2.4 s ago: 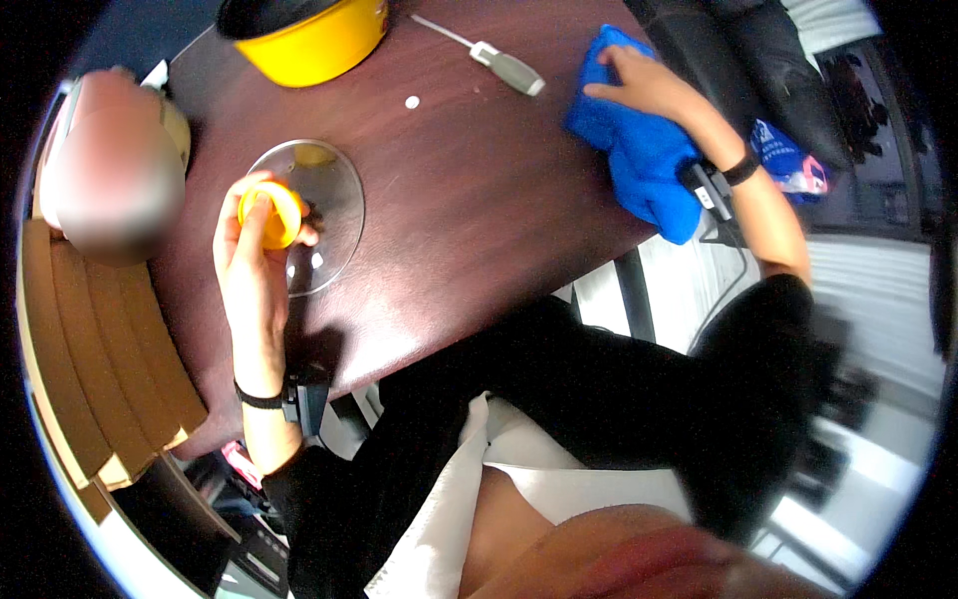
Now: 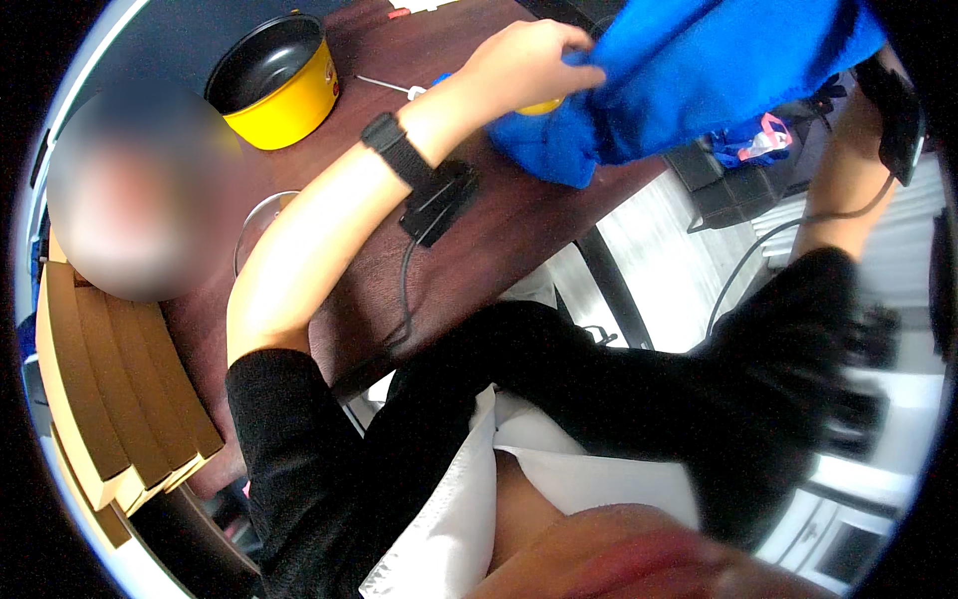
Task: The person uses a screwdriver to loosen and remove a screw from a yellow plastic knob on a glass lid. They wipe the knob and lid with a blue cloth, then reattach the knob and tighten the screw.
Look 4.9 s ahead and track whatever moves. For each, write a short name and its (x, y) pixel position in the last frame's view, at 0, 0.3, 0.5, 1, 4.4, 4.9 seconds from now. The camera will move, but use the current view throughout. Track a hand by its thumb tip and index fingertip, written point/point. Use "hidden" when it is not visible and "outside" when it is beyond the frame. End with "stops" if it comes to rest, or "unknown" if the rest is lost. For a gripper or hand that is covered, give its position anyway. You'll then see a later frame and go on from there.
blue cloth: (696, 78) (660, 100) (629, 134) (576, 147) (657, 90) (650, 56)
yellow plastic knob: (539, 105) (574, 82) (623, 25) hidden outside outside
left hand: (593, 77)/(581, 47) (644, 46)/(620, 63) outside outside outside outside

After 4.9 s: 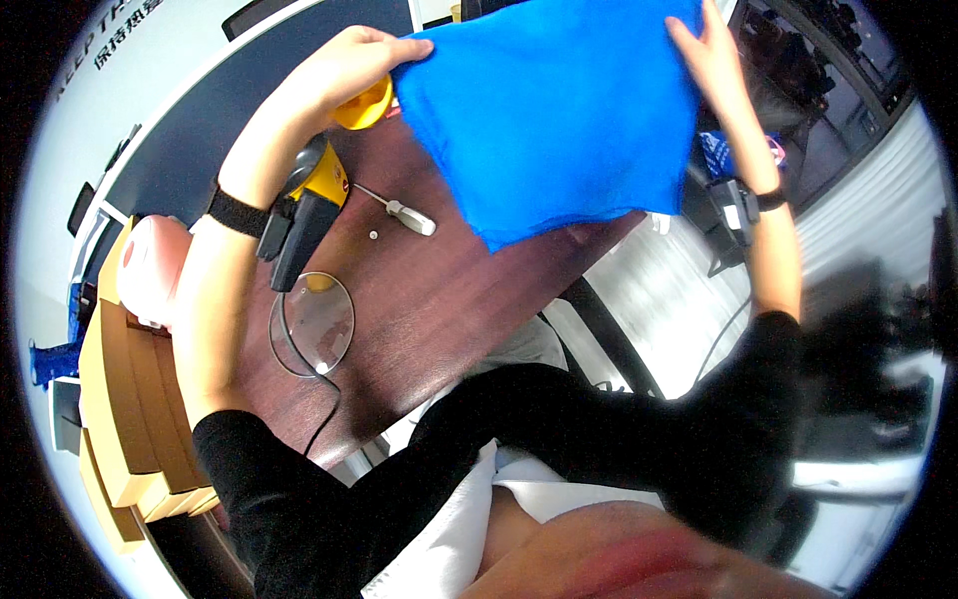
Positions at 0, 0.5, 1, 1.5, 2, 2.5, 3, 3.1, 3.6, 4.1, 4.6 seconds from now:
blue cloth: (554, 120) (510, 148) (530, 140) (509, 166) (494, 174) (489, 224) (577, 168) (558, 179) (510, 203) (511, 202) (511, 227)
yellow plastic knob: (364, 102) (394, 97) (426, 90) (403, 135) (354, 148) (416, 137) (328, 284) (364, 294) (418, 320) (443, 332) (452, 303)
left hand: (436, 42)/(411, 77) (401, 23)/(412, 43) (444, 17)/(437, 51) (448, 65)/(459, 38) (456, 57)/(463, 61) (468, 25)/(473, 42) (324, 210)/(353, 222) (383, 230)/(397, 216) (461, 265)/(465, 271) (484, 265)/(472, 267) (478, 242)/(469, 264)
right hand: (676, 20)/outside (572, 44)/(578, 0) (583, 25)/outside (532, 74)/(504, 36) (553, 3)/outside (507, 85)/(482, 26) (560, 1)/(552, 7) outside outside/(537, 3) (540, 20)/(515, 17) (584, 31)/(565, 26)

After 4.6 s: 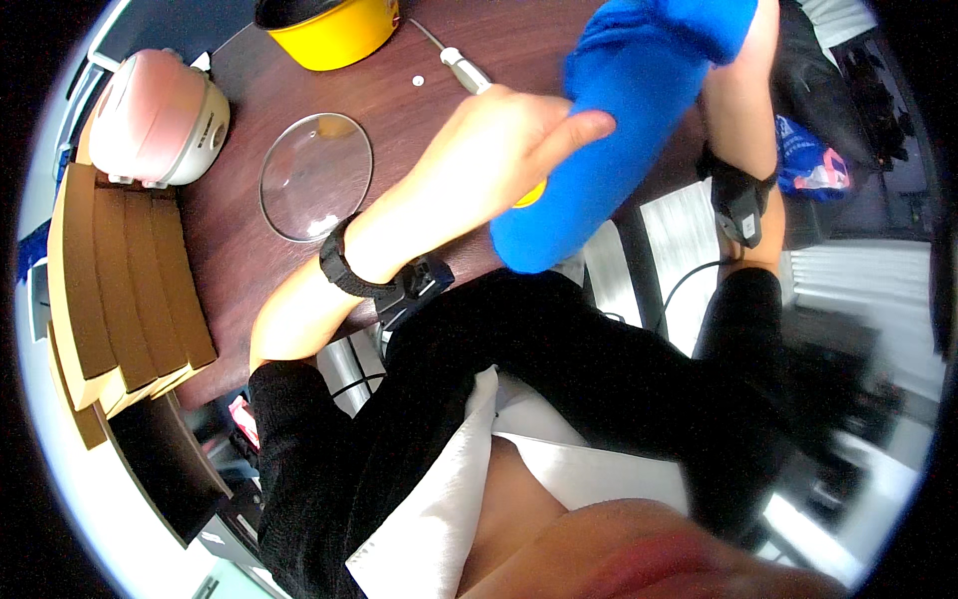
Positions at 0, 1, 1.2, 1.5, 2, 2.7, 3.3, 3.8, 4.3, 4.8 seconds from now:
blue cloth: (617, 127) (473, 118) (461, 126) (474, 111) (417, 153) (435, 134) (441, 129) (446, 123) (428, 173) (448, 156)
yellow plastic knob: (530, 193) (356, 181) (348, 187) (351, 188) (312, 177) (338, 207) (321, 188) (320, 190) (257, 181) (238, 187)
left hand: (598, 132)/(563, 151) (312, 135)/(344, 138) (300, 141)/(329, 148) (323, 137)/(338, 142) (274, 143)/(292, 134) (223, 178)/(314, 129) (231, 167)/(325, 139) (265, 148)/(300, 157) (204, 161)/(227, 160) (228, 180)/(215, 169)
right hand: outside (363, 180)/(342, 156) (358, 196)/(340, 175) (364, 176)/(339, 154) (355, 128)/(338, 107) (339, 191)/(317, 168) (347, 211)/(324, 198) (356, 211)/(329, 192) (373, 166)/(349, 155) (364, 139)/(352, 118)

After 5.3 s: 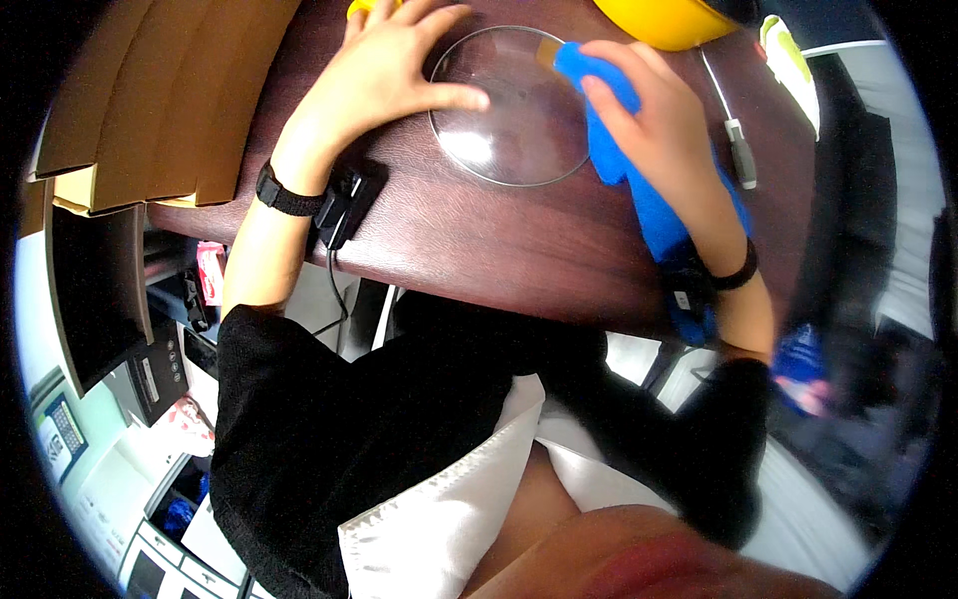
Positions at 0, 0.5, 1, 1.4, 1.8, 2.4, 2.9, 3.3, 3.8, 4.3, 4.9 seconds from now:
blue cloth: (647, 198) (645, 207) (647, 200) (612, 154) (655, 188) (695, 140) (682, 123) (707, 154) (660, 170) (713, 217) (632, 133)
left hand: (472, 97)/(472, 3) (485, 142)/(513, 34) (487, 140)/(517, 34) (491, 138)/(493, 26) (495, 141)/(495, 26) (487, 140)/(494, 27) (483, 134)/(505, 29) stops
right hand: (590, 82)/(591, 55) (566, 114)/(562, 93) (566, 112)/(568, 91) (505, 64)/(503, 39) (575, 99)/(576, 77) (551, 138)/(536, 117) (517, 110)/(511, 90) (581, 113)/(571, 93) (574, 65)/(577, 46) (590, 184)/(590, 160) (518, 38)/(515, 24)

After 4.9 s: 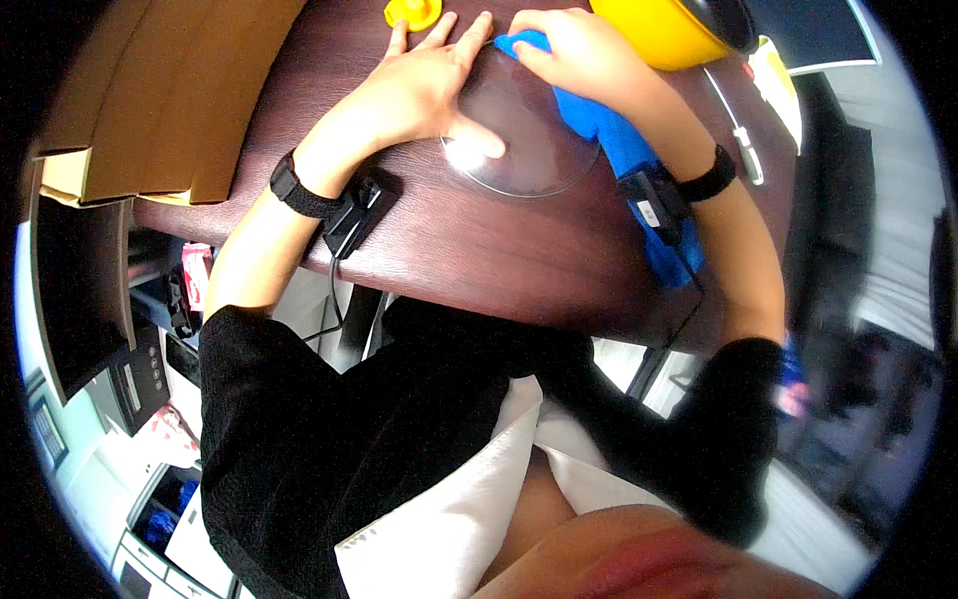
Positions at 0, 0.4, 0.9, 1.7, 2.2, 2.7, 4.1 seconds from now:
blue cloth: (626, 147) (603, 139) (619, 109) (631, 133) (692, 196) (600, 188) (658, 220)
left hand: (486, 147)/(495, 11) (456, 150)/(486, 27) (423, 157)/(487, 43) (455, 85)/(492, 65) (451, 110)/(495, 65) (447, 103)/(490, 64) (441, 113)/(491, 77)
right hand: (520, 50)/(517, 36) (487, 68)/(473, 50) (449, 128)/(445, 108) (465, 160)/(460, 146) (561, 226)/(546, 204) (485, 112)/(474, 91) (565, 127)/(565, 105)

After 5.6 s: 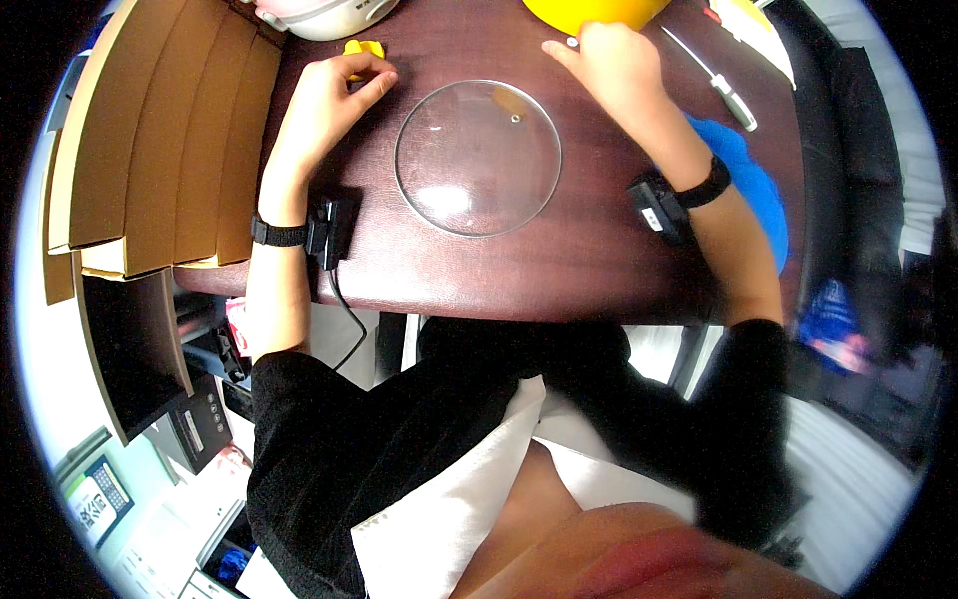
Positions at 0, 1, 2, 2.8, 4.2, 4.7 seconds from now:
small screw with white washer: (572, 42) (571, 42) (567, 63) (552, 62) (554, 15) (567, 13)
left hand: (390, 79)/(383, 68) (384, 76)/(377, 71) (388, 78)/(382, 70) (549, 72)/(551, 54) (526, 15)/(527, 15) (476, 33)/(473, 16)
right hand: (556, 46)/(586, 43) (574, 40)/(580, 39) (563, 64)/(570, 65) (550, 59)/(550, 63) (551, 14)/(540, 28) (564, 13)/(558, 29)

